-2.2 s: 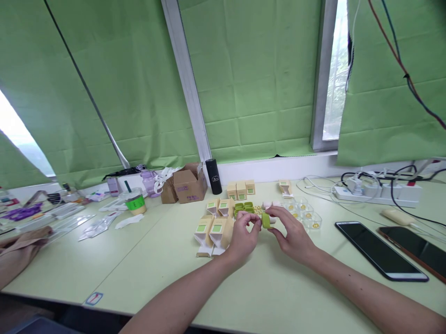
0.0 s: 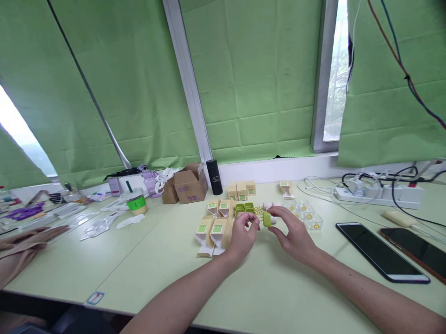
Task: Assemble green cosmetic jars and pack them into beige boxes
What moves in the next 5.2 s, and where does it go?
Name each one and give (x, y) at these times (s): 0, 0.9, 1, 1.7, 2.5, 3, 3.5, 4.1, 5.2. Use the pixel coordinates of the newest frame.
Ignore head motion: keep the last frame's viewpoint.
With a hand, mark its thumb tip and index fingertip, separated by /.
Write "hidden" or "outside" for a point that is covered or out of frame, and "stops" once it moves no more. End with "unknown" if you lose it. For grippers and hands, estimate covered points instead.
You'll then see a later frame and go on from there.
green jar lid with ring handle: (267, 219) (269, 218) (269, 219) (266, 220) (266, 219) (266, 218) (267, 215) (268, 218) (256, 213)
left hand: (258, 219)/(258, 224) (264, 228)/(261, 212) (265, 229)/(263, 212) (265, 228)/(265, 213) (265, 227)/(265, 212) (265, 226)/(264, 212) (260, 222)/(260, 209) (264, 230)/(266, 210) (261, 219)/(255, 205)
right hand: (274, 225)/(268, 212) (276, 226)/(267, 209) (275, 226)/(268, 210) (275, 229)/(265, 222) (275, 228)/(265, 223) (275, 227)/(265, 222) (275, 223)/(269, 217) (275, 216)/(274, 224) (278, 220)/(271, 213)

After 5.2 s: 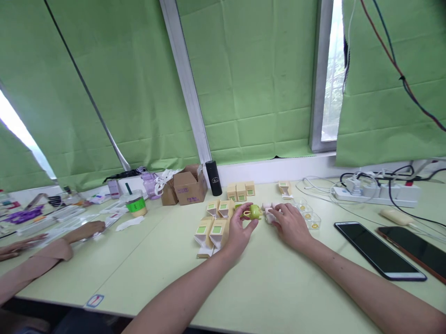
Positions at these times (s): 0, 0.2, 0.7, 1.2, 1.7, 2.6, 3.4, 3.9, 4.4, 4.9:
green jar lid with ring handle: (254, 212) (253, 212) (251, 211) (252, 212) (253, 212) (255, 214) (260, 219) (261, 220) (262, 220) (262, 217)
left hand: (259, 218)/(253, 204) (258, 219)/(251, 206) (255, 219)/(248, 205) (255, 221)/(250, 205) (256, 221)/(250, 205) (255, 223)/(252, 207) (260, 228)/(259, 210) (262, 229)/(261, 214) (264, 228)/(260, 213) (258, 224)/(261, 209)
right hand: (276, 219)/(269, 213) (276, 220)/(270, 216) (271, 213)/(271, 210) (275, 210)/(269, 212) (273, 216)/(272, 208) (272, 212)/(267, 210) (266, 219)/(264, 215) stops

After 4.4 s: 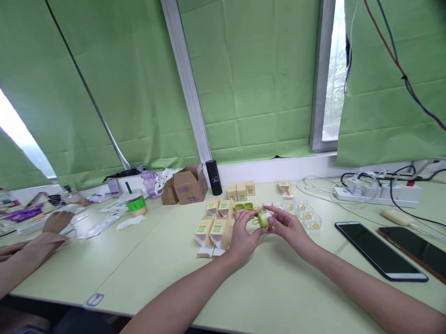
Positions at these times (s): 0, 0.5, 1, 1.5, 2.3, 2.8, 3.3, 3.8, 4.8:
right hand: (268, 218)/(263, 208) (268, 216)/(266, 214) (266, 218)/(269, 221) (267, 227)/(263, 213) (269, 228)/(260, 216) (269, 227)/(260, 216) (269, 226)/(260, 216) (270, 228)/(260, 215) (270, 228)/(261, 212)

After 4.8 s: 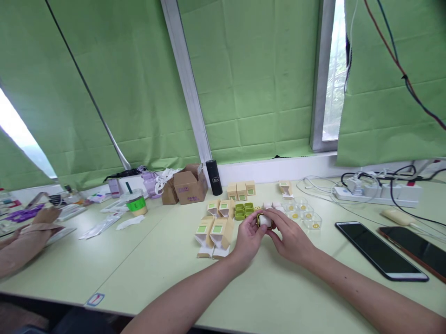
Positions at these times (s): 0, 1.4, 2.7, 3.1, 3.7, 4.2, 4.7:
green jar lid with ring handle: (259, 221) (264, 220) (256, 213) (253, 211) (250, 212) stops
small pinkish-white insert: (265, 221) hidden hidden hidden (254, 215) stops
clear jar with yellow sticker: (314, 223) (314, 223) hidden (274, 233) (270, 230) (268, 221) (271, 213)
left hand: (269, 225)/(264, 210) (256, 226)/(266, 212) (258, 214)/(255, 210) (254, 211)/(252, 209) (253, 209)/(251, 210) (250, 209)/(250, 210) (248, 209)/(249, 210)
right hand: (271, 228)/(261, 212) (268, 214)/(267, 214) (307, 224)/(305, 225) (284, 236)/(275, 236) (283, 238)/(268, 218) (269, 224)/(265, 213) (278, 209)/(274, 209)

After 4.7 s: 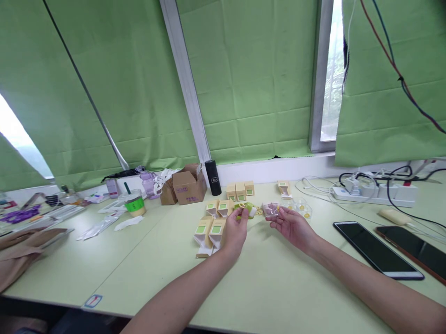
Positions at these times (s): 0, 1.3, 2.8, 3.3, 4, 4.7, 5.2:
green jar lid with ring handle: (247, 210) (249, 210) (259, 214) (261, 216) (262, 215) (263, 214) (267, 210)
clear jar with yellow sticker: (270, 212) (266, 218) (265, 221) (264, 224) (264, 221) (265, 219) (269, 215)
left hand: (247, 208)/(248, 209) (251, 207)/(251, 209) (260, 216)/(258, 213) (260, 216)/(258, 213) (259, 215)/(257, 211) (264, 221)/(259, 211) (260, 220)/(257, 210)
right hand: (277, 209)/(273, 209) (268, 221)/(268, 211) (266, 226)/(265, 213) (266, 229)/(264, 212) (266, 225)/(266, 209) (268, 220)/(265, 210) (276, 212)/(269, 203)

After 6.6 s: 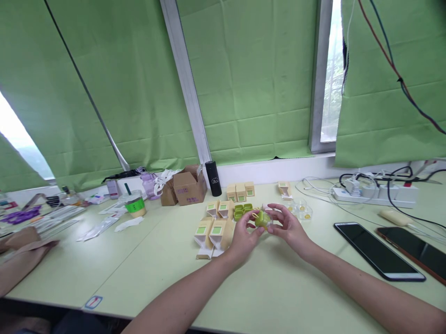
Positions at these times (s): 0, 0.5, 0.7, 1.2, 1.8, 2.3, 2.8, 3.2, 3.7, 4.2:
green jar lid with ring handle: (262, 219) (264, 222) (269, 228) (272, 232) stops
clear jar with yellow sticker: (265, 222) (265, 229) (270, 236) (271, 239) stops
beige box with green label: (284, 188) (284, 188) (284, 188) (284, 188) (269, 176) (264, 190) (273, 207) (267, 220) (268, 220) (260, 212)
left hand: (266, 227)/(261, 212) (264, 233)/(263, 217) (270, 240)/(268, 223) (273, 246)/(271, 226) (259, 204)/(256, 200) (257, 199)/(256, 195) (264, 222)/(263, 204) (261, 228)/(258, 211) (263, 231)/(259, 213) (260, 224)/(254, 205)
right hand: (267, 228)/(269, 207) (287, 197)/(280, 193) (289, 195)/(283, 192) (279, 196)/(281, 190) (272, 202)/(265, 190) (276, 226)/(263, 213) (277, 219)/(273, 203) (282, 224)/(271, 214) (281, 225)/(274, 211) (280, 222)/(277, 206)

